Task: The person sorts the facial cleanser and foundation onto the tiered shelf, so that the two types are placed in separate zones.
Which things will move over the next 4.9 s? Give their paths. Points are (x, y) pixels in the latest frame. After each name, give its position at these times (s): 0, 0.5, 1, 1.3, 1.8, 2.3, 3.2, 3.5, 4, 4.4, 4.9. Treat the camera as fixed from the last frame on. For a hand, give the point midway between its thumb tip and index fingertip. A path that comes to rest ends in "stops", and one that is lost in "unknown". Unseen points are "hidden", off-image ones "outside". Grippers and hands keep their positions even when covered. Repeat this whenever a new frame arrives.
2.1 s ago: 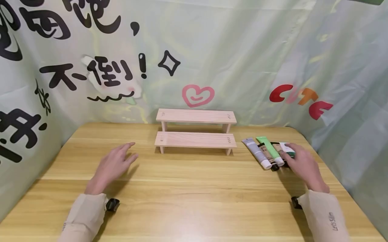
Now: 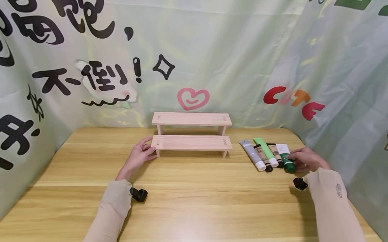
white and dark green cleanser tube: hidden (288, 155) (283, 143) (280, 136) (270, 128) (258, 122) (234, 112) (227, 112) (217, 109) (208, 106) (199, 100)

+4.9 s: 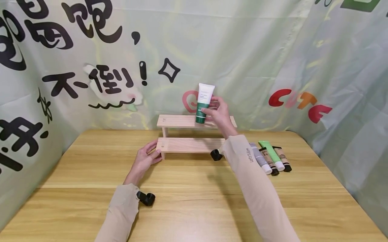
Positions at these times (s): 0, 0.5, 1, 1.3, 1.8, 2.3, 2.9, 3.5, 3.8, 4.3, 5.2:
white and dark green cleanser tube: (204, 103) (190, 102) (180, 103) (176, 104) stops
right hand: (208, 104) (195, 103) (184, 104) (181, 104) (181, 107) (194, 108) (217, 107) (237, 110) (249, 113) (260, 120) (275, 137)

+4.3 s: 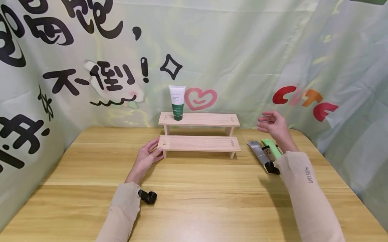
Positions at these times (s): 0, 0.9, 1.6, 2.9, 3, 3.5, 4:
light green cleanser tube: (273, 149) (273, 149) (273, 149) (276, 152) (276, 151) (274, 141) (268, 132)
beige foundation tube with black cap: (287, 158) (287, 158) (287, 158) (294, 167) (294, 168) hidden hidden
right hand: (263, 118) (279, 136) (284, 143) (280, 150) (280, 148) (279, 138) (272, 129)

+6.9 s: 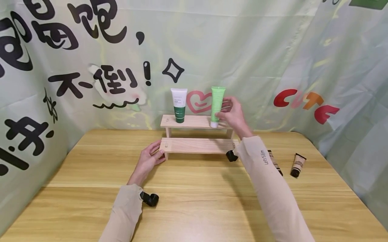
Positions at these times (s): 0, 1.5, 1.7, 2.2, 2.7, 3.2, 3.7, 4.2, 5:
light green cleanser tube: (216, 106) (205, 105) stops
right hand: (222, 107) (227, 108) (236, 110) (252, 116) (258, 124) (264, 134) (266, 142) (268, 147) (263, 156)

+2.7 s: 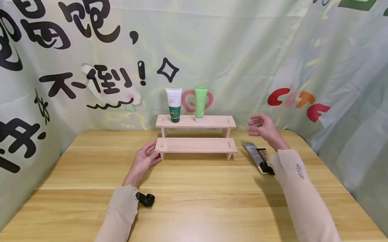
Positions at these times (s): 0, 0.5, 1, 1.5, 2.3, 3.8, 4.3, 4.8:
gray-purple cleanser tube: (255, 157) (255, 157) (255, 157) (255, 157) (253, 158) (249, 137) (247, 124) (243, 114)
right hand: (252, 123) (259, 132) (261, 140) (263, 145) (258, 154) (255, 133) (253, 121) (250, 111)

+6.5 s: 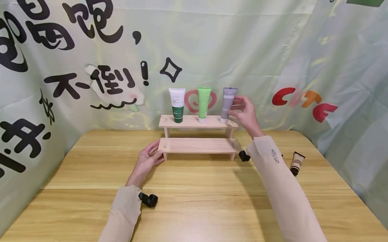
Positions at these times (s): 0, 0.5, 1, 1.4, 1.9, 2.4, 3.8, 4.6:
beige foundation tube with black cap: (277, 163) (277, 163) (277, 163) (277, 163) (277, 163) (277, 163) (271, 157) (252, 136)
right hand: (236, 105) (250, 111) (261, 122) (269, 129) (278, 140) (286, 149) (276, 152) (258, 132)

